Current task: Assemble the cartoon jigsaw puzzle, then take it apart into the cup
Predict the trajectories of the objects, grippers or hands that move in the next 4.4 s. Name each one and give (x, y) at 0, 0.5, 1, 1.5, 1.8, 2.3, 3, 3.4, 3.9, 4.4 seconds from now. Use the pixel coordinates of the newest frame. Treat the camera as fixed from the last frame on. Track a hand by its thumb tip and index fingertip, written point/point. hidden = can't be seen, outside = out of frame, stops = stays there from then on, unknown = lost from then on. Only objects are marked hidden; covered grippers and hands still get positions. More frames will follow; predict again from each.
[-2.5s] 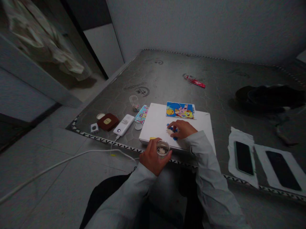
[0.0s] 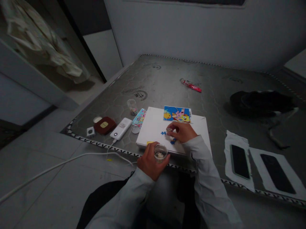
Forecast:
right hand: (168, 134)/(167, 130) (164, 150)/(158, 145) (165, 134)/(165, 133) (165, 135)/(164, 131) (165, 137)/(165, 136) (175, 144)/(174, 135) (176, 142)/(175, 138) (173, 140)/(172, 138) (177, 138)/(176, 135) (178, 137)/(176, 134)

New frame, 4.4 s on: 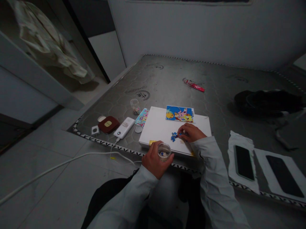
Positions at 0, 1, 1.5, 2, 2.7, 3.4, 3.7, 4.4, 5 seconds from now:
right hand: (181, 136)/(178, 133) (180, 132)/(176, 131) (180, 130)/(177, 128) (179, 132)/(177, 131) (180, 129)/(178, 130) (173, 136)/(172, 131) (173, 136)/(173, 133) (169, 148)/(166, 145) (161, 147)/(160, 144)

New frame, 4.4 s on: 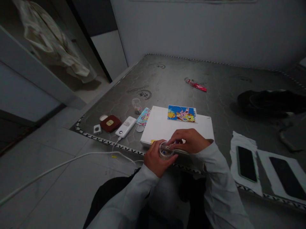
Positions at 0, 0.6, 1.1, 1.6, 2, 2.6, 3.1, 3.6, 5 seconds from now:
right hand: (170, 148)/(167, 145) (162, 147)/(162, 144) (179, 141)/(178, 135) (177, 141)/(176, 138) (180, 142)/(179, 138) (178, 141)/(176, 135) (177, 141)/(174, 137) (174, 137)/(174, 135) (181, 141)/(182, 140)

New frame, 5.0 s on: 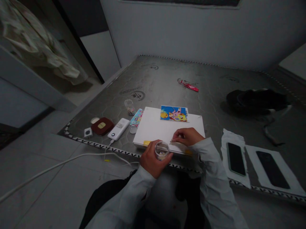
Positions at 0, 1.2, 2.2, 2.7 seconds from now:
right hand: (173, 141)/(175, 140) (180, 141)/(181, 138) (169, 146)/(164, 145) (191, 139)/(193, 133)

